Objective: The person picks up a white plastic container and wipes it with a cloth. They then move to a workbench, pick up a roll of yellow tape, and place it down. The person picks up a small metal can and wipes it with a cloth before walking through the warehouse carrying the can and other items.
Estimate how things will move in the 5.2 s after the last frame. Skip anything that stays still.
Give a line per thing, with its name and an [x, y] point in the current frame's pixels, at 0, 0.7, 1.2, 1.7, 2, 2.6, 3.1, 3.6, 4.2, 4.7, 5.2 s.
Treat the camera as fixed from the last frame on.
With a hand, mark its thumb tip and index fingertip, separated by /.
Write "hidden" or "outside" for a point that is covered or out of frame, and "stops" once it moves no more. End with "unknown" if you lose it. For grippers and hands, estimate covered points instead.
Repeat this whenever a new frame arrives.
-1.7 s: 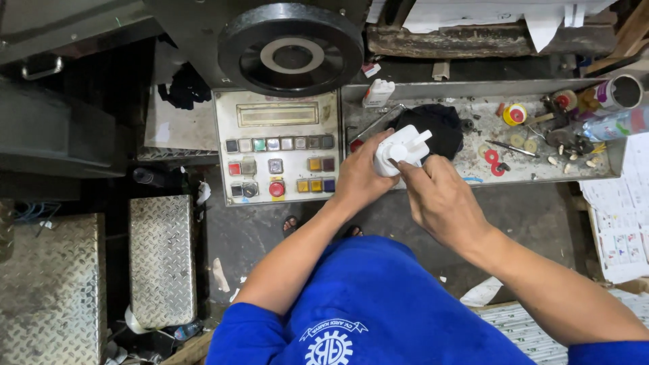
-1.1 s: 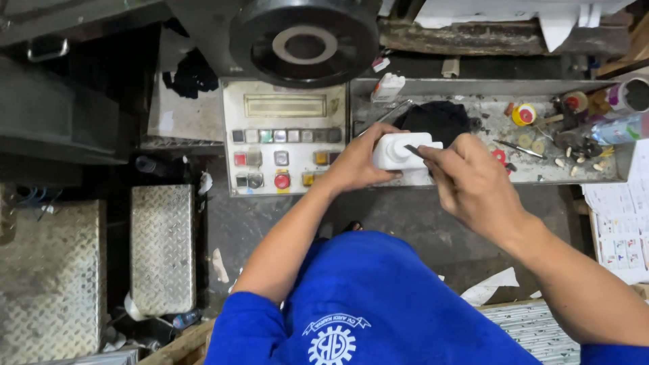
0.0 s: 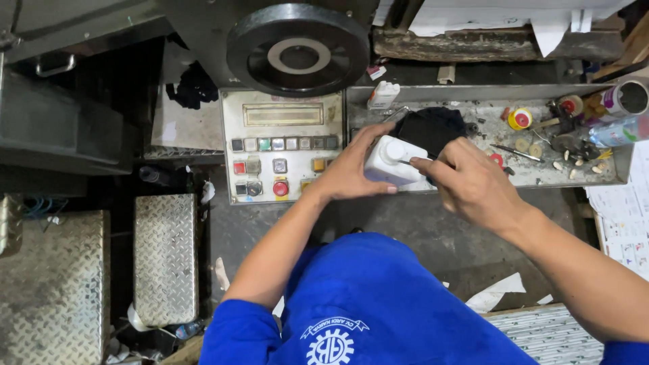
thin metal blade: [406, 162] [498, 150] [506, 149] [514, 149] [514, 149] [514, 149] [514, 149] [514, 149] [514, 149] [508, 152] [475, 163]
white plastic seal ring: hidden hidden hidden [377, 150] [374, 147] [382, 142] [348, 164] [361, 179] [357, 180] [363, 189] [365, 191]
left hand: [393, 190]/[396, 130] [396, 168]/[390, 151] [396, 157]/[383, 147] [380, 151]/[369, 149] [376, 149]/[367, 146] [381, 146]/[376, 139] [351, 155]/[343, 131] [375, 175]/[377, 141] [377, 181]/[376, 139] [378, 183]/[367, 143] [379, 183]/[365, 144]
right hand: [443, 178]/[419, 157] [499, 161]/[500, 156] [500, 144]/[514, 131] [391, 165]/[390, 140] [388, 153]/[386, 136] [390, 154]/[389, 129] [377, 162]/[392, 136] [388, 162]/[394, 135] [456, 149]/[458, 137] [506, 147]/[519, 140] [515, 146]/[515, 136]

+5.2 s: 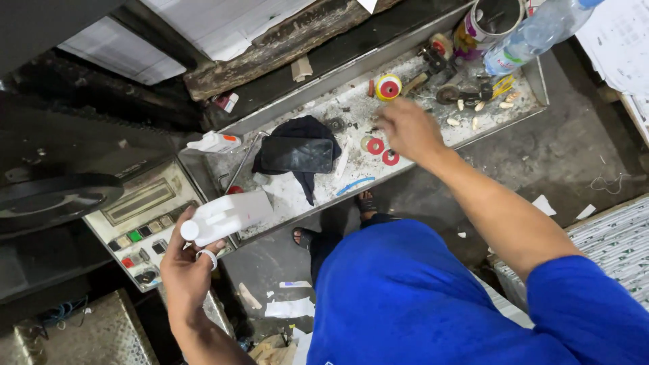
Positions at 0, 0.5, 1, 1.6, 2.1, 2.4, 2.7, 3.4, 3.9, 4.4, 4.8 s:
white plastic jerrycan: [228, 217] [229, 217] [228, 214] [227, 215] [227, 212] [228, 211] [227, 211] [226, 207] stops
white plastic seal ring: [206, 259] [207, 260] [207, 256] [209, 258] [210, 255] [209, 254] [208, 254] [207, 250] stops
yellow tape roll: [387, 87] [387, 85] [408, 76] [400, 76] [389, 73] [385, 76] [385, 78] [384, 104] [388, 96] [467, 42] [462, 51]
red rubber disc: [389, 89] hidden hidden hidden hidden hidden hidden hidden hidden [476, 41] [479, 60]
right hand: [382, 124]/[379, 111] [394, 100]/[391, 87] [409, 91]/[405, 85] [407, 89]/[403, 82] [397, 88]/[392, 77] [387, 93]/[387, 75] [388, 91]/[389, 72] [385, 121]/[368, 99] [388, 117]/[370, 102] [445, 64]/[456, 22] [448, 69]/[456, 26]

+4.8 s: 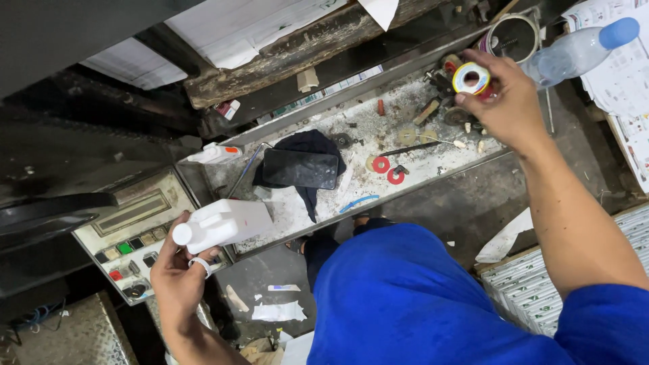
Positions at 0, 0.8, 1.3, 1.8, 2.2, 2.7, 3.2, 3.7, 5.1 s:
white plastic seal ring: [200, 267] [212, 281] [322, 274] [342, 249] [329, 253] [349, 245] [332, 247] [328, 248] [329, 252]
yellow tape roll: [471, 79] [419, 124] [372, 212] [365, 221] [346, 223] [382, 200] [436, 136] [506, 53] [506, 53]
red rubber disc: [488, 91] [438, 127] [439, 129] [439, 130] [440, 132] [452, 128] stops
left hand: [215, 249]/[184, 216] [221, 268]/[178, 238] [340, 268]/[331, 237] [358, 232]/[362, 224] [345, 233]/[346, 225] [367, 228]/[364, 215] [344, 229]/[342, 229] [341, 232]/[339, 234] [341, 236]/[340, 237]
right hand: [457, 99]/[468, 56] [419, 144]/[420, 107] [389, 227]/[371, 194] [384, 215]/[375, 211] [448, 136]/[450, 124] [401, 195]/[394, 179] unknown

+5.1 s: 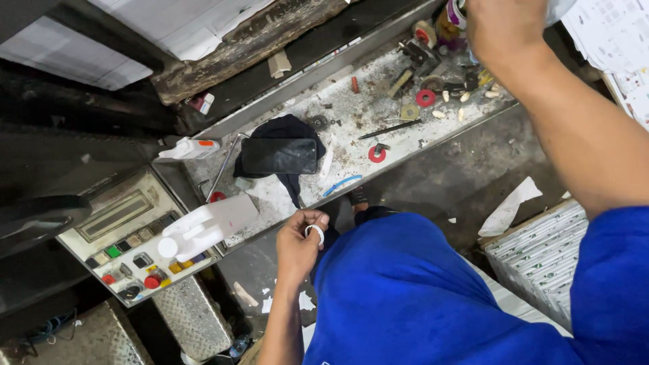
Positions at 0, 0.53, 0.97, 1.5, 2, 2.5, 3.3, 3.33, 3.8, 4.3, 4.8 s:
white plastic seal ring: [314, 234] [308, 236] [308, 234] [308, 232] [312, 233] [309, 234] [310, 237] [311, 236] [303, 241] [304, 235] [310, 231]
red rubber disc: [377, 154] [377, 154] [377, 154] [377, 154] [377, 154] [374, 156] hidden hidden hidden hidden [477, 9]
left hand: [325, 217]/[324, 218] [318, 218]/[318, 221] [318, 216]/[318, 218] [319, 214]/[319, 216] [324, 216]/[323, 217] [318, 216]/[317, 219] [319, 220]/[318, 221] [319, 220]/[319, 221] [311, 224]/[311, 225] [312, 223]/[313, 222] [313, 223]/[314, 217]
right hand: [491, 12]/[484, 10] [449, 87]/[431, 73] [429, 108]/[416, 104] [419, 120]/[416, 106] [491, 9]/[485, 7] [386, 166]/[369, 152] [474, 28]/[463, 21] [474, 28]/[463, 21] unknown

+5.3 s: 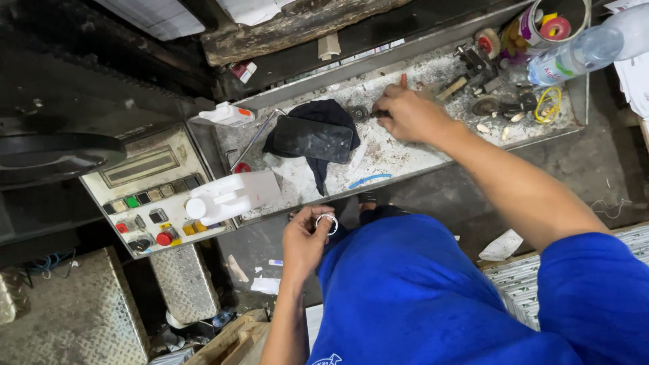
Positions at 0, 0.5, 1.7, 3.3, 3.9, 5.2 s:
right hand: [381, 125]/[378, 112] [372, 123]/[374, 113] [515, 37]/[513, 35] unknown

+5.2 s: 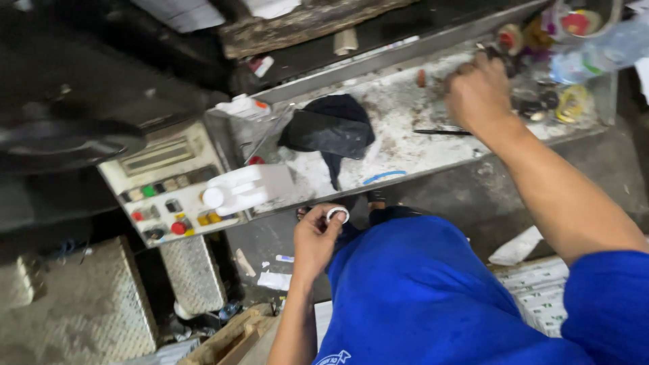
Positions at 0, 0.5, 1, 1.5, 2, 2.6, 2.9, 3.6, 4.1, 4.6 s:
white plastic jerrycan: [247, 188] [247, 188] [247, 188] [247, 188] [256, 180] [235, 223] [196, 299] outside outside outside
left hand: [341, 215]/[341, 211] [339, 213]/[338, 203] [333, 215]/[335, 209] [229, 223]/[185, 205] [236, 190]/[218, 167] [211, 266]/[180, 249] [167, 352]/[125, 342] outside outside outside
right hand: [452, 94]/[458, 90] [588, 26]/[583, 22] unknown

